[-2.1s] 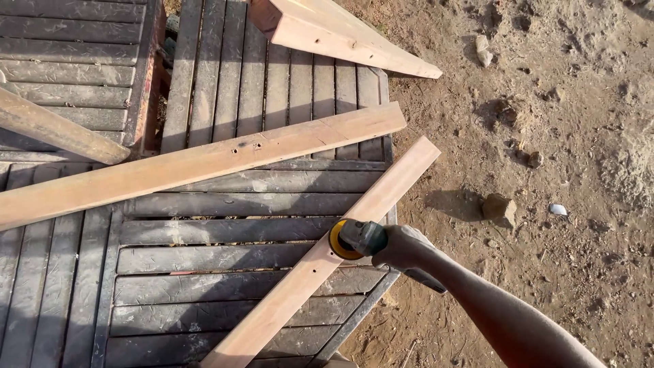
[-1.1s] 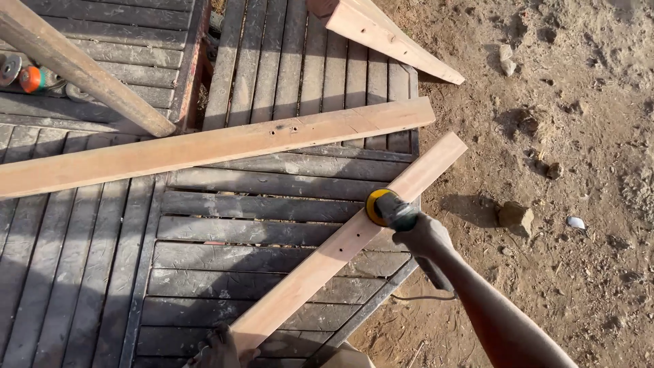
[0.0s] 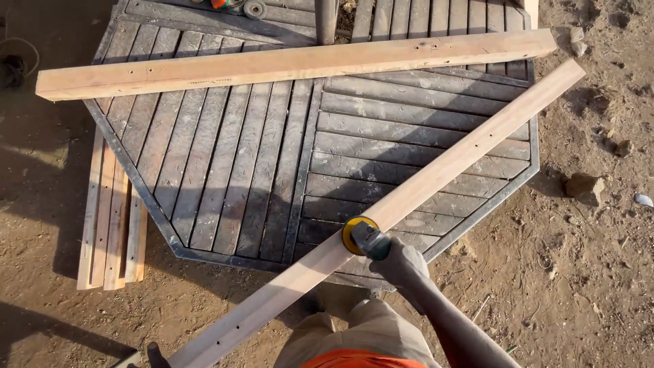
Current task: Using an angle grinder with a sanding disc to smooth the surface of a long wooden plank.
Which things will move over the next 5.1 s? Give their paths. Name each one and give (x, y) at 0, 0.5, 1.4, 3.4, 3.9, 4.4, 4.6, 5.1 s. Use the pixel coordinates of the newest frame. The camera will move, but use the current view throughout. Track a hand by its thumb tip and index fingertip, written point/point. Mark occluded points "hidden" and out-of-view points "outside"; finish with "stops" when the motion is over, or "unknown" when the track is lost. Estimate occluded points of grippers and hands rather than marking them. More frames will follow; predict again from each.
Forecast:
angle grinder with yellow sanding disc: (375, 244) (352, 274) (320, 313) (453, 228) (505, 176) (363, 264) (399, 233) (295, 311)
long pale wooden plank with drilled holes: (415, 196) (380, 223) (444, 183) hidden hidden (453, 173) (463, 169) (415, 205)
right hand: (371, 267)/(388, 250) (350, 298)/(367, 273) (336, 331)/(338, 295) (451, 249)/(458, 234) (490, 198)/(502, 194) (378, 278)/(382, 258) (400, 254)/(411, 236) (301, 334)/(310, 310)

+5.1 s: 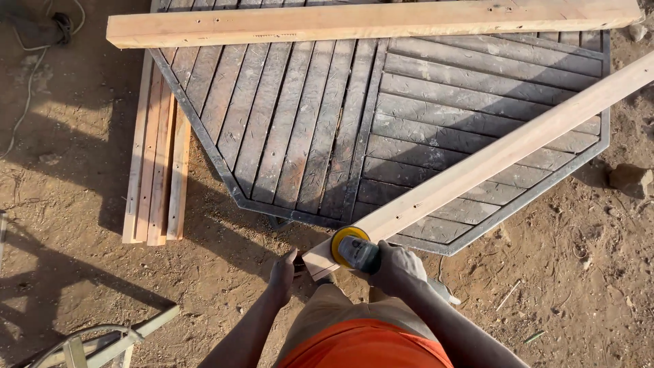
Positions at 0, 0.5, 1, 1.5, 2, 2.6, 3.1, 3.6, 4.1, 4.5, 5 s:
angle grinder with yellow sanding disc: (366, 257) (422, 226) (393, 246) (353, 274) (477, 254) (415, 230) (375, 237) (324, 262) (335, 262) (467, 184) (437, 197)
long pale wooden plank with drilled holes: (490, 162) (493, 157) (488, 157) (500, 156) (502, 153) (473, 153) (466, 150) (465, 149) (467, 150) (483, 142) (511, 128)
left hand: (292, 256)/(305, 261) (265, 238)/(293, 253) (272, 236)/(276, 242) (265, 234)/(298, 253) (314, 239)/(309, 246) (306, 247)/(315, 261) (290, 251)/(303, 261) (271, 235)/(300, 257) (292, 235)/(307, 254) (300, 249)/(312, 253) (307, 264)/(303, 251)
right hand: (373, 277)/(380, 257) (409, 251)/(430, 236) (385, 271)/(405, 251) (359, 293)/(370, 271) (450, 271)/(480, 266) (397, 256)/(423, 240) (373, 265)/(390, 244) (331, 283)/(340, 261) (341, 282)/(354, 260) (447, 208)/(473, 201) (443, 215)/(452, 196)

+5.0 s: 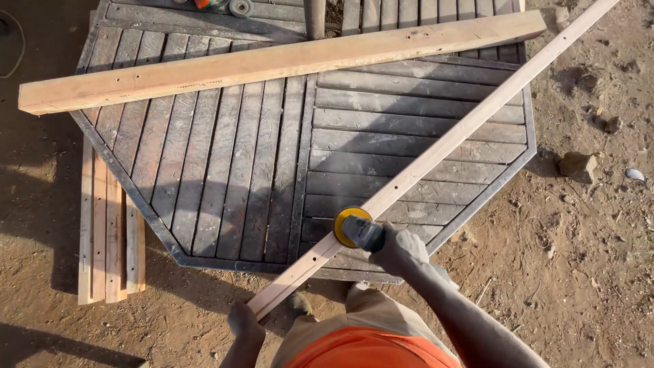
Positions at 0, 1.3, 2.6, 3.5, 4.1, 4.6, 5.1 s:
angle grinder with yellow sanding disc: (369, 236) (468, 164) (496, 126) (485, 123) (472, 157) (462, 149) (515, 145)
long pale wooden plank with drilled holes: (441, 149) (472, 119) (468, 116) hidden hidden (453, 134) (438, 149)
left hand: (258, 314)/(254, 299) (275, 257)/(259, 255) (371, 220)/(353, 204) unknown
right hand: (375, 255)/(384, 233) (466, 184)/(472, 175) (490, 148)/(496, 144) (488, 138)/(490, 134) (478, 168)/(475, 162) (460, 167)/(464, 162) (497, 166)/(508, 164)

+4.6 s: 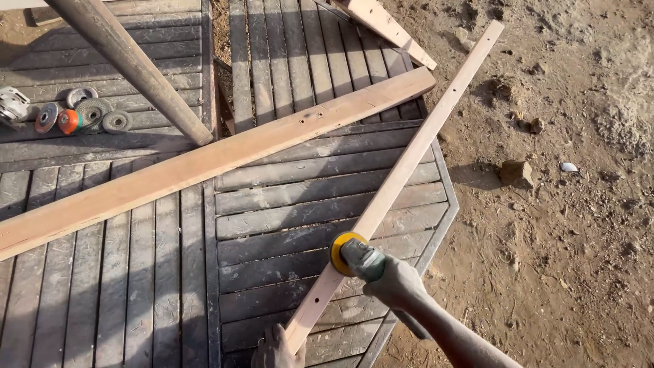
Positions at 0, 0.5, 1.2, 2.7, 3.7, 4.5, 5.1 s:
angle grinder with yellow sanding disc: (369, 264) (415, 260) outside (376, 308) (384, 307) (414, 273) (463, 210)
long pale wooden plank with drilled holes: (374, 215) (354, 250) (329, 312) (329, 309) (327, 311) (338, 296) (359, 273)
left hand: (303, 344)/(277, 330) (292, 358)/(274, 347) outside outside outside outside outside/(276, 346)
right hand: (368, 291)/(376, 275) (402, 291)/(416, 278) outside (378, 338)/(387, 318) (373, 340)/(380, 329) (408, 302)/(415, 284) (449, 238)/(463, 233)

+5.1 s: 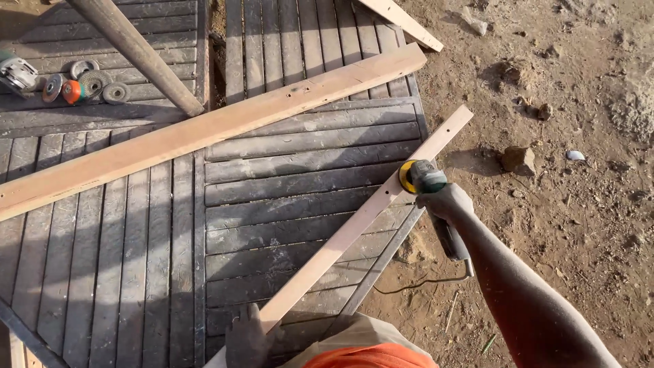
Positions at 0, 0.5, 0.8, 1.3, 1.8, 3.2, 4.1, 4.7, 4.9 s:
angle grinder with yellow sanding disc: (430, 184) (398, 225) (411, 206) (454, 161) (420, 195) (423, 197) (508, 177) (476, 174) (412, 220)
long pale wooden plank with drilled holes: (337, 245) (329, 255) (328, 257) (350, 233) (362, 221) (361, 223) (347, 202) (349, 230) (345, 235)
left hand: (282, 328)/(253, 306) (282, 329)/(250, 308) (278, 326)/(252, 313) (350, 259)/(326, 234) (354, 244)/(340, 226) (352, 249)/(336, 232) (336, 240)/(319, 206) (350, 255)/(325, 219) (340, 266)/(318, 224)
right hand: (414, 211)/(430, 207) (394, 248)/(404, 235) (402, 232)/(415, 221) (444, 183)/(453, 179) (429, 207)/(430, 194) (434, 209)/(431, 195) (494, 195)/(499, 197) (462, 194)/(470, 193) (413, 241)/(423, 230)

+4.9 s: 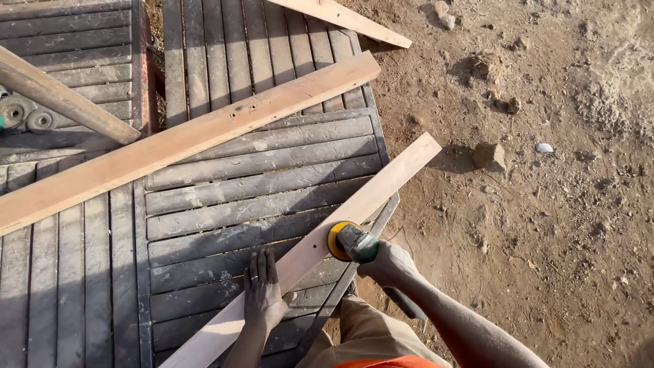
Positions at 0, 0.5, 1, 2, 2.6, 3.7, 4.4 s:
angle grinder with yellow sanding disc: (363, 246) (434, 172) (408, 171) (421, 170) (447, 158) (423, 191) (426, 178)
long pale wooden plank with drilled holes: (299, 261) (310, 249) (319, 240) stops
right hand: (362, 270)/(376, 254) (416, 196)/(428, 192) (404, 193)/(414, 185) (417, 193)/(424, 186) (435, 181)/(443, 177) (421, 211)/(430, 203) (424, 200)/(431, 191)

